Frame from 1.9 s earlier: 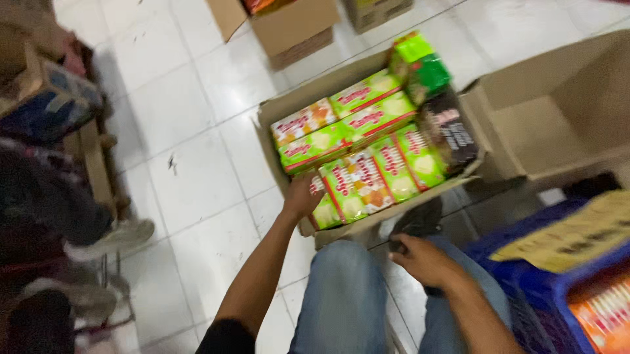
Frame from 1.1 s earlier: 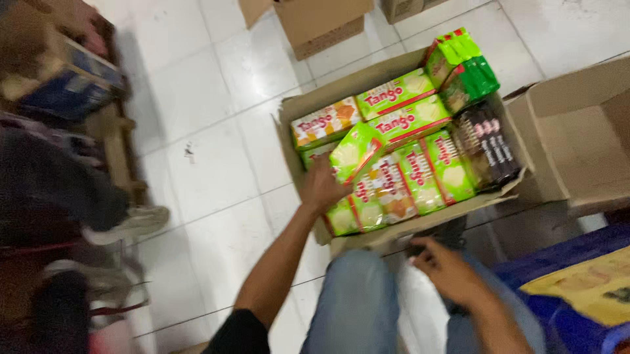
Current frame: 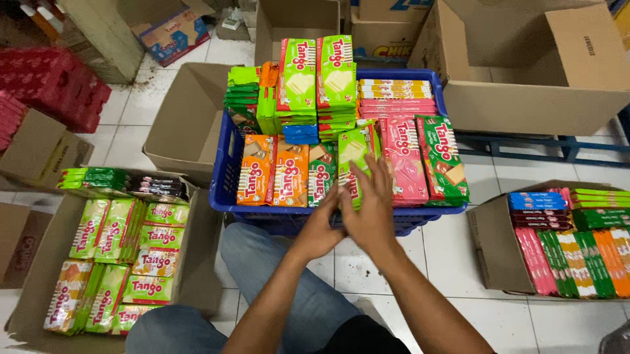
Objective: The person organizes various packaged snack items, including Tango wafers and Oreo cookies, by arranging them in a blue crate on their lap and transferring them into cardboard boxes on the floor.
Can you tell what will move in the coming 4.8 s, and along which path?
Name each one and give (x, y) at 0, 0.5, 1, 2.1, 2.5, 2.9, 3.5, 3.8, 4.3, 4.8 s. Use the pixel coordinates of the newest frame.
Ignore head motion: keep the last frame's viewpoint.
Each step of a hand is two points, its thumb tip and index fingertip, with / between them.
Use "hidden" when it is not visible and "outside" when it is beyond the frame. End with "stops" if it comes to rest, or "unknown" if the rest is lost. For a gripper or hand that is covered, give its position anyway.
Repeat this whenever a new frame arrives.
green Tango wafer stack: (358, 162) (369, 174) stops
yellow and white Tango wafer packs: (69, 295) (69, 295) (69, 295) (40, 284) (164, 262) (288, 247) (343, 208) (317, 182) (228, 98) (240, 90)
left hand: (350, 230)/(350, 186) (165, 286)/(158, 270) (139, 296)/(129, 294) (73, 285)/(52, 289) (155, 289)/(145, 270) (282, 296)/(268, 258) (332, 252)/(319, 219) (298, 225)/(285, 196) (253, 167)/(236, 140) (256, 155)/(239, 126)
right hand: (342, 192)/(350, 166) (194, 284)/(182, 277) (185, 294)/(182, 287) (154, 297)/(146, 283) (172, 266)/(173, 251) (293, 247)/(293, 224) (353, 215)/(354, 182) (321, 175)/(321, 152) (231, 97)/(232, 77) (244, 91)/(249, 74)

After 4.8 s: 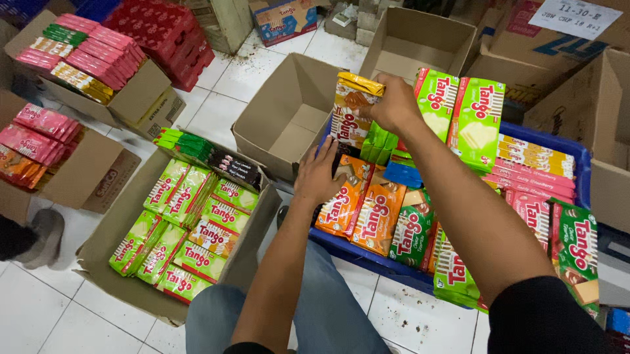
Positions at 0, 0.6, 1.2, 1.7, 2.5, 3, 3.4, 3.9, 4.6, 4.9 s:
yellow and white Tango wafer packs: (354, 110) (346, 130) (339, 146) (337, 150) (341, 151) (343, 152) (343, 152) (343, 152) hidden hidden
left hand: (345, 179)/(337, 143) (331, 173)/(334, 145) (324, 173)/(335, 147) (320, 173)/(332, 145) (307, 168)/(305, 138) (288, 191)/(288, 183) (229, 333)/(228, 312) (194, 353)/(197, 343) (160, 247)/(135, 236) (158, 249)/(134, 234)
right hand: (359, 113)/(370, 96) (351, 143)/(343, 127) (358, 155)/(356, 158) (350, 157)/(347, 156) (332, 153)/(338, 153) (299, 248)/(305, 252) (336, 344)/(325, 309) (283, 315)/(249, 311) (245, 267)/(227, 264) (247, 267)/(228, 265)

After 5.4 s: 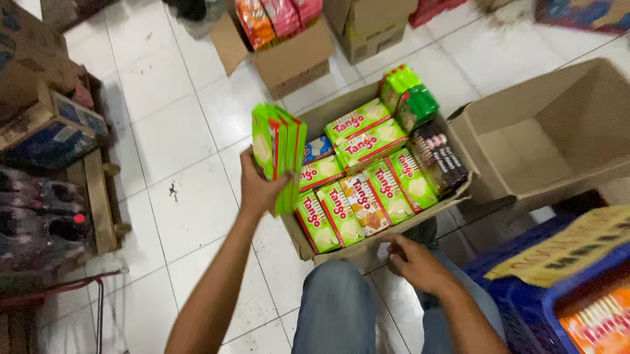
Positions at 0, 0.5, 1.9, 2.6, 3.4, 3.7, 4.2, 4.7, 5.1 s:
green Tango wafer stack: (279, 157) outside hidden hidden outside stops
green Tango wafer stack: (370, 145) (370, 145) (370, 145) (374, 147) (622, 352) outside outside stops
left hand: (293, 174)/(265, 150) outside/(489, 342) (349, 185)/(346, 186) (365, 154)/(347, 164) outside outside (469, 286)/(471, 263) (347, 161)/(337, 144) (355, 144)/(344, 121)
right hand: (395, 258)/(383, 241) outside (367, 245)/(363, 231) (356, 242)/(354, 226) outside outside (454, 308)/(456, 303) (391, 250)/(388, 228) (393, 238)/(392, 216)

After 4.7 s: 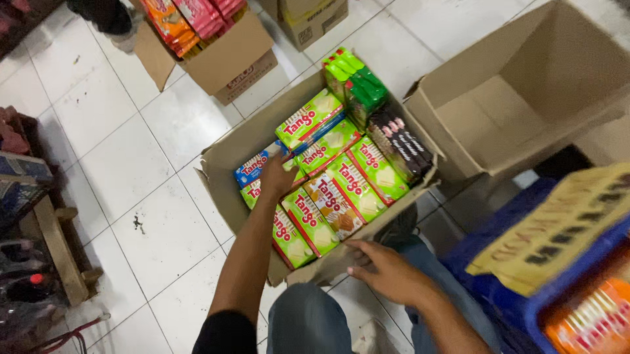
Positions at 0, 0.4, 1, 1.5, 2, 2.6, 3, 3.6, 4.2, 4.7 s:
green Tango wafer packs: (309, 118) (312, 115) (349, 259) outside outside (609, 252) (594, 235) stops
green Tango wafer packs: (258, 190) (258, 190) (258, 190) (258, 190) (258, 190) (258, 190) (258, 190) (258, 190) (276, 181) (271, 175)
left hand: (298, 168)/(284, 150) (306, 146)/(290, 122) (345, 303)/(312, 246) outside/(387, 283) (389, 348)/(392, 302) (395, 335)/(395, 296) (392, 333)/(394, 294) (386, 313)/(385, 285) (283, 195)/(273, 172) (289, 197)/(263, 168)
right hand: (349, 273)/(344, 245) (349, 258)/(348, 230) (379, 291)/(396, 241) outside outside outside (621, 265)/(606, 266) (372, 230)/(375, 226) (327, 242)/(321, 223) (322, 236)/(318, 205)

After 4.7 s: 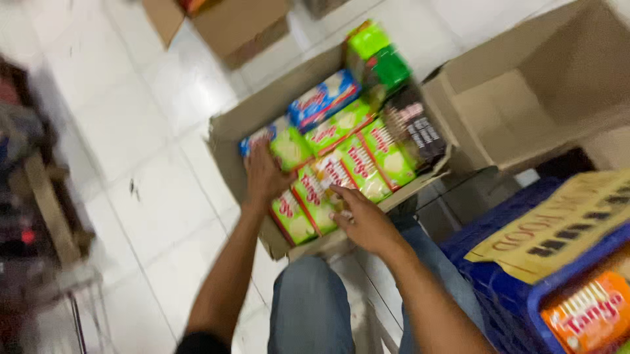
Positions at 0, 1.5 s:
green Tango wafer packs: (285, 149) (583, 284)
left hand: (302, 174)/(278, 141) outside/(532, 295)
right hand: (337, 217)/(335, 185) (623, 308)/(585, 287)

